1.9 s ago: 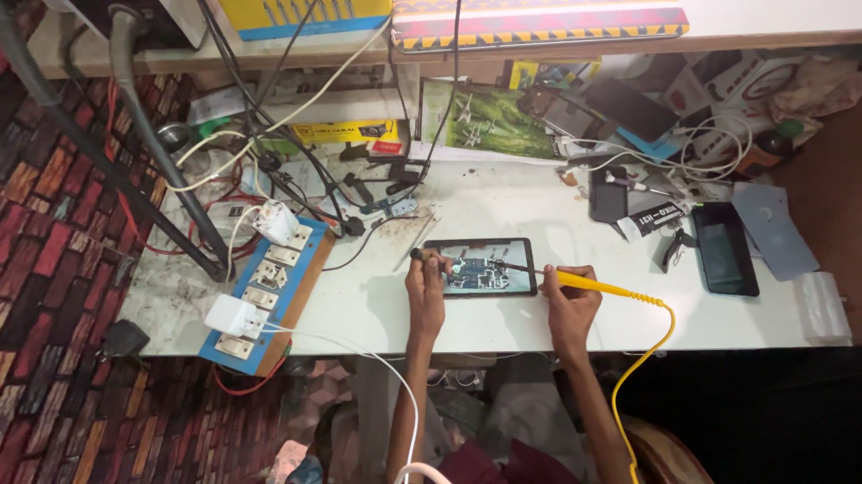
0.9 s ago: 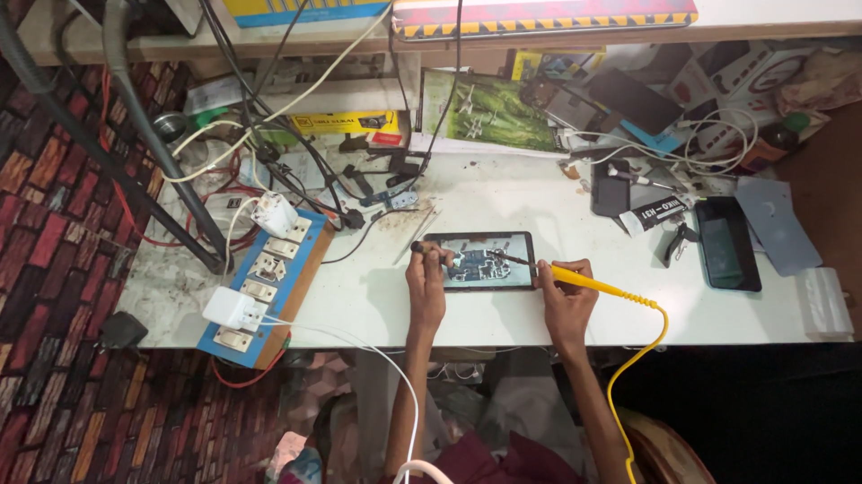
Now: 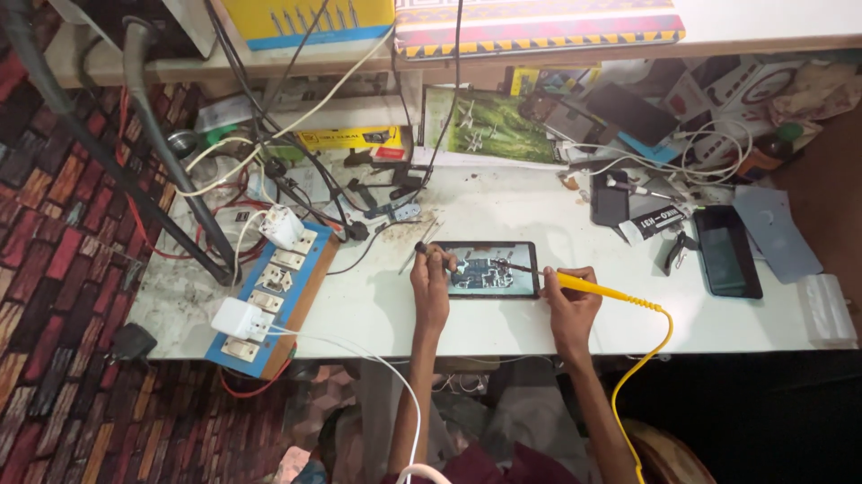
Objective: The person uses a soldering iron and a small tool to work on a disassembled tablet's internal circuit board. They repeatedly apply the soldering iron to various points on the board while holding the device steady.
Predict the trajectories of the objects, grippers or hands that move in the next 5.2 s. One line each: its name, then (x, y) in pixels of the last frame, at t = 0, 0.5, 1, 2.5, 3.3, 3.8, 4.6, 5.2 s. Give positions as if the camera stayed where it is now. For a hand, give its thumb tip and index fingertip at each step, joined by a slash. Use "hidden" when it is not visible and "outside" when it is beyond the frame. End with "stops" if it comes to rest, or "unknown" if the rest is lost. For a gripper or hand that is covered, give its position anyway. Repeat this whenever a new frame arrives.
right hand: (548, 272)/(560, 275) (555, 272)/(564, 276) (555, 272)/(564, 273) (547, 261)/(557, 266) (548, 270)/(557, 274) (550, 270)/(558, 273) (570, 268)/(574, 276) (554, 270)/(559, 276)

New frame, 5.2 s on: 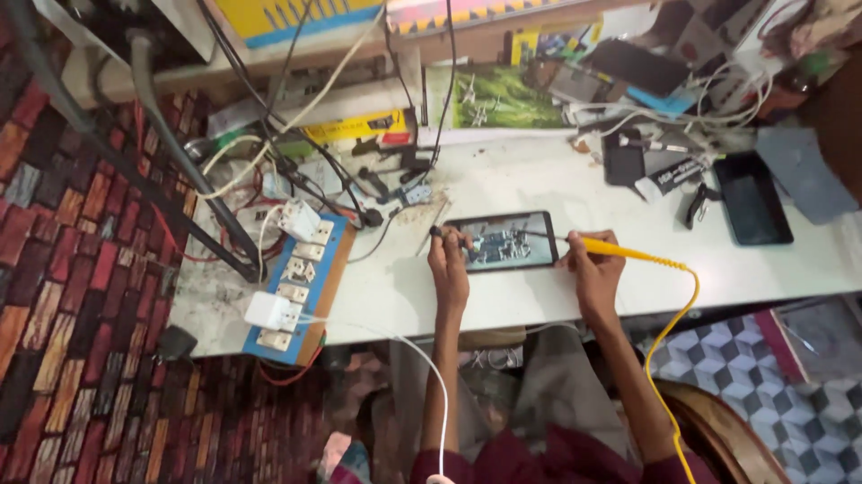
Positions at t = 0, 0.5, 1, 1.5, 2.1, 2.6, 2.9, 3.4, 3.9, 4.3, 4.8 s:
right hand: (572, 234)/(578, 239) (566, 233)/(572, 238) (567, 233)/(574, 238) (571, 233)/(574, 238) (587, 230)/(592, 234) (592, 231)/(593, 240) (577, 231)/(579, 240) stops

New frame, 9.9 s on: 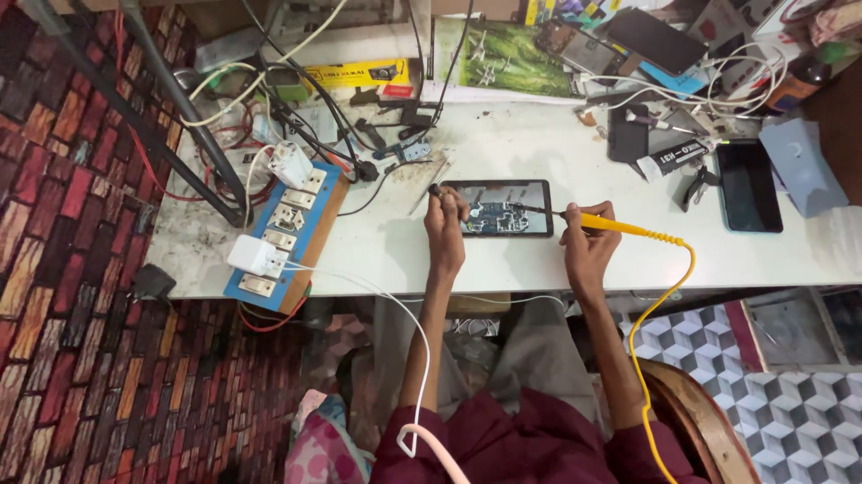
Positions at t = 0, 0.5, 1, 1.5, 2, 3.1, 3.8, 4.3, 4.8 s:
yellow soldering iron: (601, 223) (553, 189) (532, 183) (530, 185) (528, 182) (535, 172) (588, 208) (613, 222) (609, 220)
small black-handled screwdriver: (446, 196) (542, 185) (522, 184) (520, 186) (516, 185) (528, 173) (446, 183) (438, 192) (428, 198)
left hand: (446, 193)/(458, 200) (559, 202)/(551, 171) (543, 188)/(533, 191) (545, 189)/(537, 185) (540, 186)/(534, 180) (548, 175)/(539, 175) (442, 170)/(458, 175) (438, 186)/(448, 195) (428, 192)/(440, 196)
right hand: (572, 207)/(575, 220) (529, 196)/(541, 186) (666, 181)/(719, 174) (713, 182)/(780, 186) (712, 185)/(779, 177) (549, 281)/(536, 275) (565, 190)/(566, 198) (600, 204)/(587, 211) (588, 203)/(580, 210)

